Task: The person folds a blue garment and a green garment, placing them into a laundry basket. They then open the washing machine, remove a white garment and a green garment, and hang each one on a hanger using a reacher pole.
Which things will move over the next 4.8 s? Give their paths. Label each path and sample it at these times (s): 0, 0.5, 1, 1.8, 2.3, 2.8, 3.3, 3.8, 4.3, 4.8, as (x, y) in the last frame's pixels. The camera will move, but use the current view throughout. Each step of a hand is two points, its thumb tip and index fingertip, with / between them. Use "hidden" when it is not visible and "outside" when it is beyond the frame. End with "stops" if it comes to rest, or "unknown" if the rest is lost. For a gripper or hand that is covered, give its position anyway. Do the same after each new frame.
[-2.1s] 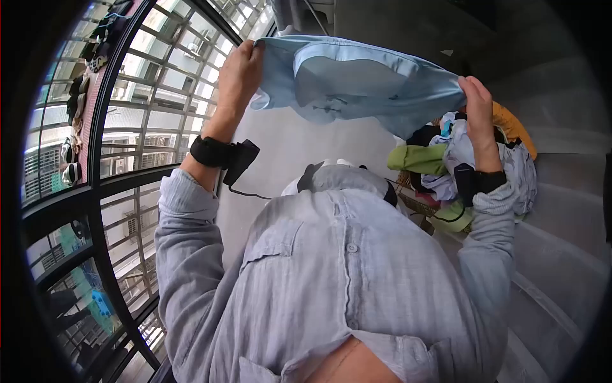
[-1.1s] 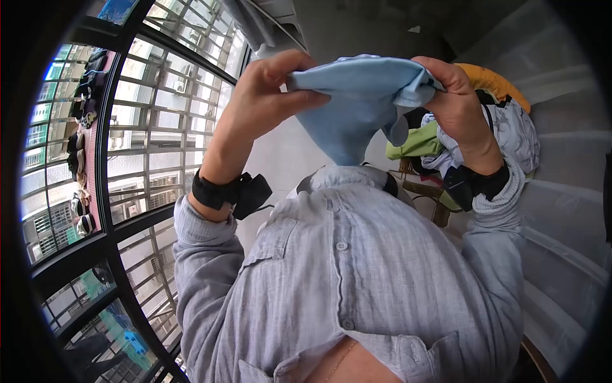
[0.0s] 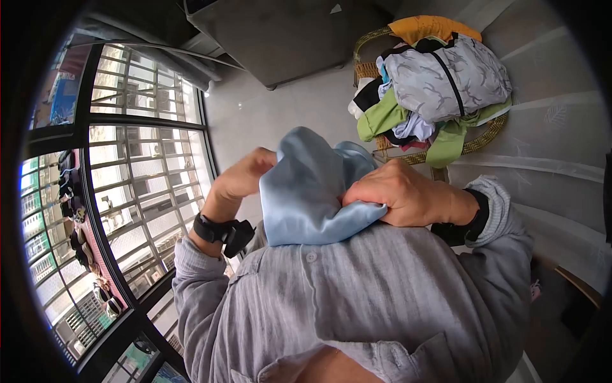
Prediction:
light blue garment: (314, 190) (332, 179) (361, 146) (477, 67) (468, 62) (453, 45) (458, 32) (447, 56) outside outside
green garment: (421, 124) (421, 124) (421, 124) (421, 124) (421, 124) (501, 93) (503, 90) (500, 92) (496, 82) (527, 86)
gray patterned jacket with black lining: (447, 81) (447, 81) (447, 81) (447, 81) (498, 75) (475, 65) (471, 60) (438, 51) (432, 33) (428, 22)
left hand: (288, 185)/(297, 179) (338, 182)/(351, 164) (334, 122)/(344, 126) (466, 67)/(455, 46) (471, 92)/(461, 74) (456, 48)/(459, 54) (452, 49)/(452, 33) (441, 78)/(449, 60) (423, 20)/(424, 13) outside/(431, 2)
right hand: (361, 212)/(350, 202) (374, 189)/(374, 133) (392, 148)/(390, 140) (479, 86)/(475, 87) (451, 91)/(456, 88) (474, 109)/(472, 120) (475, 103)/(477, 106) (469, 91)/(468, 94) (482, 112)/(484, 116) (561, 106)/(565, 107)

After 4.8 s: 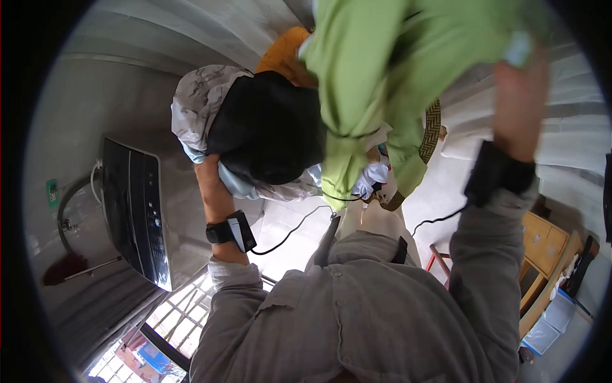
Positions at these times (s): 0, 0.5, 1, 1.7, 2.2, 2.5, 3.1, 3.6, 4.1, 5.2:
light blue garment: (212, 168) (199, 190) (311, 86) (360, 108) (335, 112) stops
green garment: (402, 57) (546, 159) (537, 192) (541, 190) (539, 186) (507, 244) outside outside outside outside
gray patterned jacket with black lining: (251, 129) (240, 161) (291, 87) (296, 91) stops
left hand: (212, 151)/(219, 134) (191, 173)/(191, 152) (323, 118)/(314, 95) (373, 109)/(364, 77) (410, 161)/(412, 108) (448, 213)/(452, 173) (274, 326)/(269, 321) outside outside (226, 362)/(217, 358)

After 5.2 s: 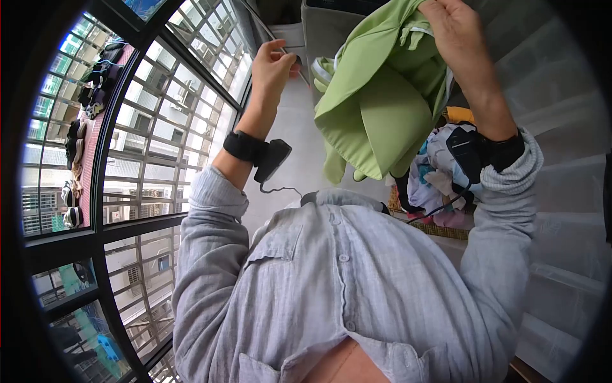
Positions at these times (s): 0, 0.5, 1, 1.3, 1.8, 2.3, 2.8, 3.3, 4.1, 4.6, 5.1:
green garment: (382, 96) (391, 87) (373, 131) (348, 113) (351, 102) (360, 129) (372, 120) (333, 105) (335, 89) (352, 167) (335, 164)
left hand: (293, 54)/(285, 42) (376, 111)/(377, 102) (307, 53)/(306, 56) (283, 36)/(281, 34) (303, 33)/(309, 40) (387, 64)/(390, 53) (395, 84)/(395, 69) (312, 58)/(308, 42) (242, 37)/(242, 2) (332, 163)/(351, 144) (327, 165)/(348, 163)
right hand: (423, 1)/(416, 7) outside (454, 104)/(443, 93) (453, 108)/(449, 92) (441, 66)/(431, 67) (372, 77)/(368, 70) (419, 85)/(416, 56) (401, 121)/(395, 109) (422, 65)/(414, 57) (411, 147)/(396, 128) (362, 219)/(361, 158)

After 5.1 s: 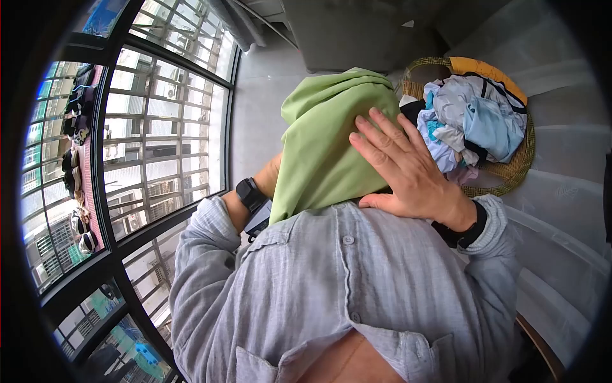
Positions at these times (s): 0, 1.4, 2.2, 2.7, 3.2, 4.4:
green garment: (330, 144) (437, 120) (515, 124) (567, 154) (540, 115) (503, 119)
left hand: (321, 145)/(346, 136) (411, 107)/(407, 103) (374, 120)/(372, 117) (370, 119)/(369, 116) (355, 116)/(356, 115) (307, 71)/(309, 74)
right hand: (368, 202)/(358, 135) (471, 122)/(466, 111) (550, 159)/(547, 149) (574, 180)/(586, 182) (575, 157)/(570, 145) (520, 139)/(523, 152)

